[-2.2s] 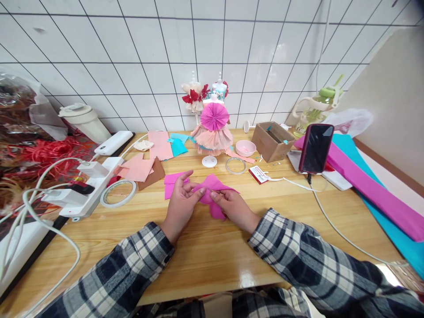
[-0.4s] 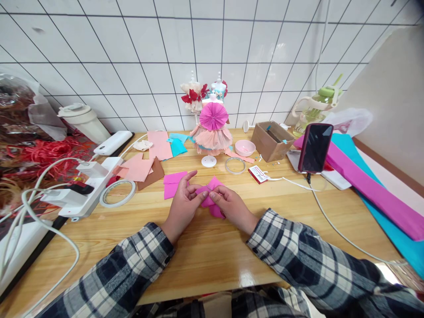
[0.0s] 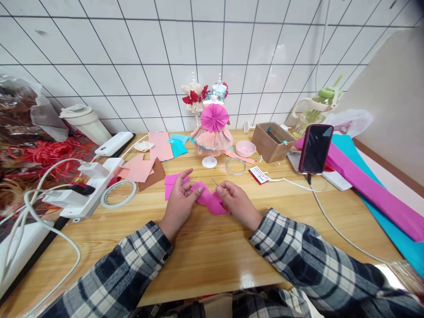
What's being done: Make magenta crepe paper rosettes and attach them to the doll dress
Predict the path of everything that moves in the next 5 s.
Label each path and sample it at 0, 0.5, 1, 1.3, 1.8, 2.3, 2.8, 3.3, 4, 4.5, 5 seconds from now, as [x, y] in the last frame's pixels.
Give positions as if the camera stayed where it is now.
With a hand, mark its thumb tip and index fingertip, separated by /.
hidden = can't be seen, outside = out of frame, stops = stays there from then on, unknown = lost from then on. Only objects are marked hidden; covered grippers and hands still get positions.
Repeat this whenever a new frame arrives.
magenta crepe paper strip: [217, 205] [214, 197] stops
small magenta crepe paper piece: [201, 192] [191, 177] [197, 179] stops
black thread snips: [217, 185] [226, 200] [227, 186] stops
thin twist-tie wire: hidden hidden hidden hidden hidden [307, 197] [300, 198] [288, 186] [277, 196] [270, 191] [269, 191]
left hand: [202, 187]/[191, 170] [179, 167]/[169, 155] [191, 183]/[193, 173] [188, 184]/[193, 174] [192, 189]/[199, 180] [214, 197]/[221, 187] [296, 208]/[307, 199] [286, 205]/[288, 207] [276, 202]/[285, 201] [271, 192]/[271, 184] [270, 194]/[270, 196]
right hand: [216, 188]/[220, 195] [229, 203]/[222, 200] [228, 191]/[225, 182] [247, 186]/[245, 180] [330, 193]/[319, 182] [318, 200]/[315, 201] [308, 211]/[307, 208] [307, 216]/[303, 204] [290, 198]/[286, 191] [279, 192]/[276, 193] [274, 194]/[270, 194]

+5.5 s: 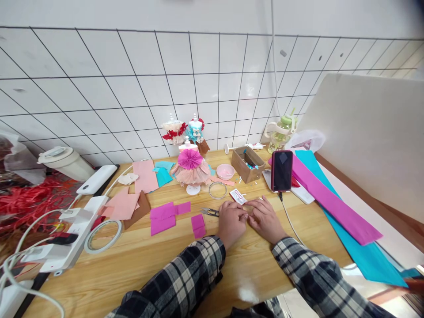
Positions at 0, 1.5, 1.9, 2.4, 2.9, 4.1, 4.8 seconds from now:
thin twist-tie wire: hidden [195, 221] [194, 223] [197, 223] [203, 223] [198, 226] [199, 227]
left hand: [246, 217]/[248, 218] [193, 245]/[196, 217] [190, 243]/[194, 217] [195, 242]/[199, 219] [195, 229]/[198, 230] [194, 233]/[202, 233] [197, 234]/[204, 238]
right hand: [251, 216]/[248, 218] [202, 234]/[196, 233] [206, 230]/[199, 230] [207, 230]/[203, 229] [212, 217]/[213, 219] [203, 234]/[194, 229] [202, 232]/[201, 232]

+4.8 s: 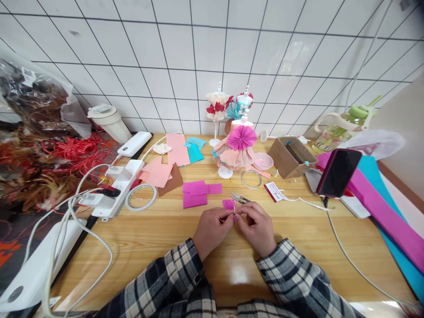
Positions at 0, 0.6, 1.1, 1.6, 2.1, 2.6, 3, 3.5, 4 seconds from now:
thin twist-tie wire: [235, 210] [240, 210] [234, 208] [237, 214] [238, 216] [239, 214] [241, 218] [239, 221] [282, 193]
left hand: [232, 216]/[238, 221] [233, 217]/[238, 220] [228, 213]/[230, 214] [231, 215]/[233, 216] [229, 213]/[231, 216] [234, 216]/[236, 218] [238, 221]/[239, 210] [240, 223]/[242, 222] [241, 225]/[243, 216]
right hand: [238, 216]/[236, 215] [248, 204]/[249, 206] [258, 199]/[259, 202] unknown

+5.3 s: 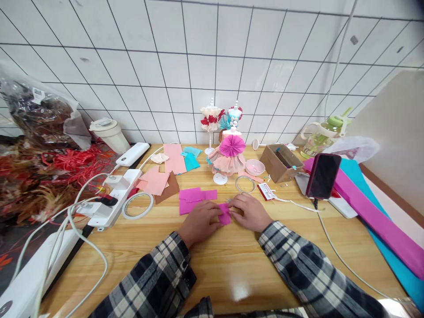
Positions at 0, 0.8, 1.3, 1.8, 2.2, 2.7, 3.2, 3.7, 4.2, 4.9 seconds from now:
magenta crepe paper strip: [225, 214] [228, 204] [229, 209] stops
left hand: [224, 225]/[226, 217] [217, 194]/[217, 191] [222, 214]/[226, 205] [230, 224]/[227, 223] [229, 222]/[228, 223] stops
right hand: [232, 213]/[230, 209] [233, 220]/[230, 219] [234, 219]/[231, 219] [232, 220]/[232, 221] [231, 221]/[232, 221] [233, 219]/[229, 217] [233, 220]/[233, 221] stops

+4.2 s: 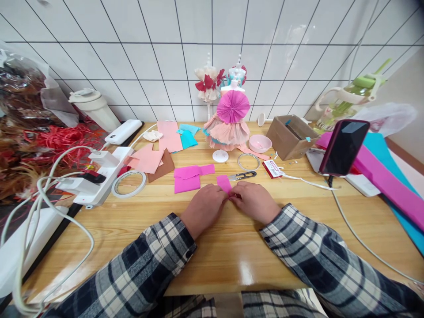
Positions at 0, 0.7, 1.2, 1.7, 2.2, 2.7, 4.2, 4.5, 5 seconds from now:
magenta crepe paper strip: [225, 185] [224, 186] [226, 187] [226, 187] [226, 188] [227, 189] [230, 194] stops

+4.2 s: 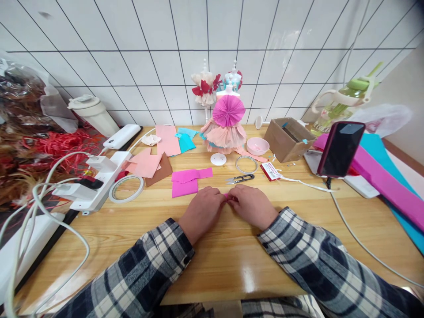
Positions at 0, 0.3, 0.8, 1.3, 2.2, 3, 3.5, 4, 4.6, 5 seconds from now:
left hand: [226, 201]/[225, 204] [225, 201]/[224, 204] [225, 202]/[225, 204] [225, 201]/[225, 203] [223, 197]/[225, 200] [223, 197]/[227, 199] [221, 193]/[222, 195] stops
right hand: [231, 199]/[232, 202] [230, 199]/[231, 201] [231, 199]/[230, 201] [230, 199]/[230, 200] [230, 197]/[230, 197] [230, 193]/[231, 197] [234, 186]/[235, 191] [282, 169]/[277, 167] [275, 174]/[276, 175] [277, 175]/[275, 175]

